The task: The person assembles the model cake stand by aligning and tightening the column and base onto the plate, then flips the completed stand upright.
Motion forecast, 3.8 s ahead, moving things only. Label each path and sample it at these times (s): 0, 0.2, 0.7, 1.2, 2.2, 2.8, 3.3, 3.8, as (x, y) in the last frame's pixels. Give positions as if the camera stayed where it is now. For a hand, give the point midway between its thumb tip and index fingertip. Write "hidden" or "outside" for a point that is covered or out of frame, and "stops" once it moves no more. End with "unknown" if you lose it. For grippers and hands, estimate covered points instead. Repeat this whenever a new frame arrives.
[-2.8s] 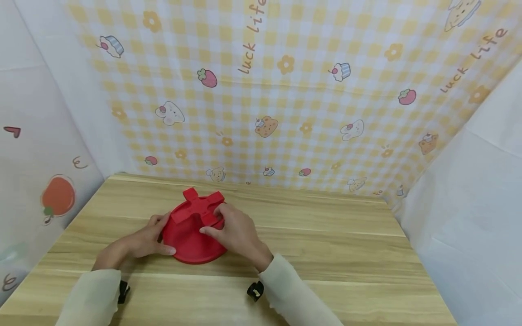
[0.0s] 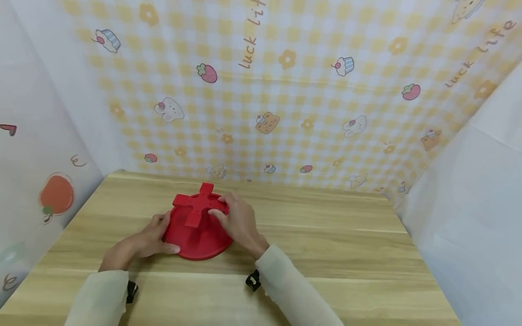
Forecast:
red model cake stand: (200, 224) (199, 224) (200, 224) (201, 224) (203, 225) (212, 224) (228, 224) (240, 219)
left hand: (170, 230) (170, 230) (168, 232) (170, 231) (170, 232) (182, 230) (197, 227) (209, 222)
right hand: (210, 207) (210, 207) (224, 210) (222, 231) (225, 233) (234, 232) (246, 231) (262, 225)

